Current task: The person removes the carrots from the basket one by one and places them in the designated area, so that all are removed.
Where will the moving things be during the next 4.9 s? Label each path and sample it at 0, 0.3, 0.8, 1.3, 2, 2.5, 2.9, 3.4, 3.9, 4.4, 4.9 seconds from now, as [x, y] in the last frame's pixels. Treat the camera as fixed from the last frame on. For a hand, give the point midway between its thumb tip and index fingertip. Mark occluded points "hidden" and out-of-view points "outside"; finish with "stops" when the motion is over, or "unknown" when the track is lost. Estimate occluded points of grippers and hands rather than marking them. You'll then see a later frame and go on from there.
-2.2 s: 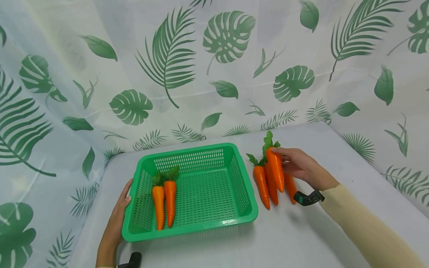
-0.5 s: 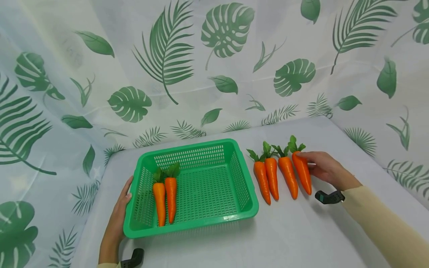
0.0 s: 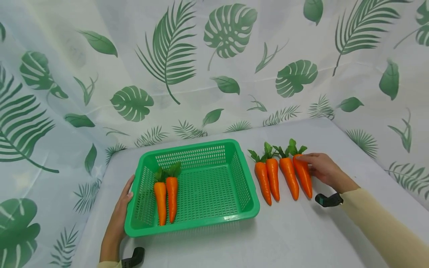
orange carrot with green leaves: [303, 175] [302, 176] [299, 176] [297, 176] [297, 176] [292, 171] stops
right hand: [306, 157] [305, 159] [303, 160] [303, 159] [307, 156] [311, 150] [311, 146] [306, 139] [302, 136] [295, 134] [283, 129]

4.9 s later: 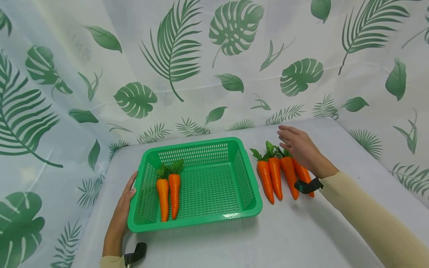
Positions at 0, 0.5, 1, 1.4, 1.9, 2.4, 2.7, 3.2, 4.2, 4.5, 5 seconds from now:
right hand: [286, 128] [274, 125] [259, 126] [253, 127] [247, 130] [240, 134] [235, 136] [228, 139] [208, 149] [203, 152] [196, 158]

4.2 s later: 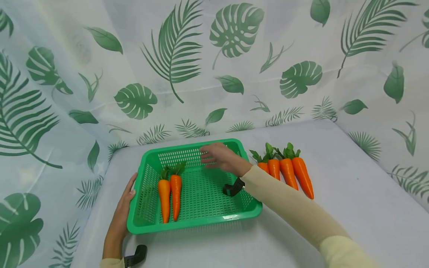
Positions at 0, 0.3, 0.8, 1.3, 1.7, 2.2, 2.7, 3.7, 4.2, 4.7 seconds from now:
right hand: [208, 150] [203, 153] [196, 159] [189, 167] [182, 172] [181, 174] [179, 178] [178, 178] [177, 174] [178, 171]

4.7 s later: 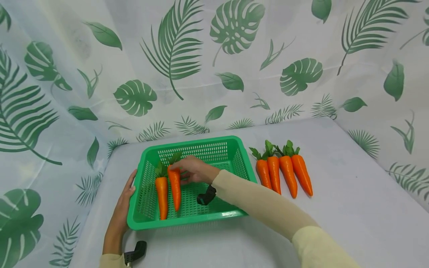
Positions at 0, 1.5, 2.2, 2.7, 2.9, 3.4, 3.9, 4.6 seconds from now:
orange carrot with green leaves: [176, 186] [184, 177] [195, 171] [204, 168] [209, 165] [223, 160] [237, 156] [253, 154]
right hand: [178, 168] [186, 160] [195, 154] [206, 150] [211, 147] [225, 143] [237, 141] [254, 137]

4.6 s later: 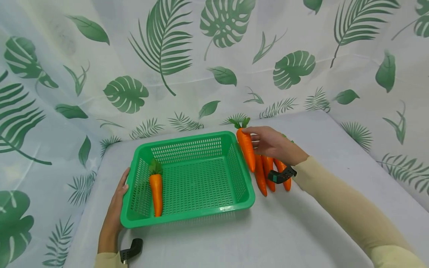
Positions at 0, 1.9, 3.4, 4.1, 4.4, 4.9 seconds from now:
orange carrot with green leaves: [247, 149] [286, 162] [303, 175] [302, 174] stops
right hand: [248, 132] [291, 136] [309, 148] stops

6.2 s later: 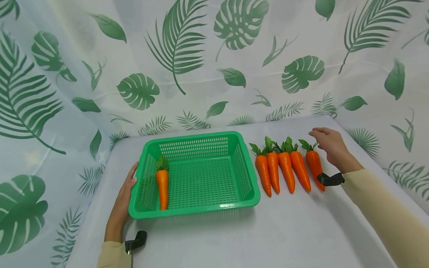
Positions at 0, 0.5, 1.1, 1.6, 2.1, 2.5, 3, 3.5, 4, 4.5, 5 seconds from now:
right hand: [320, 130] [298, 121] [275, 119] [256, 120] [242, 124] [233, 129] [222, 133] [215, 136] [205, 141] [195, 150] [188, 156]

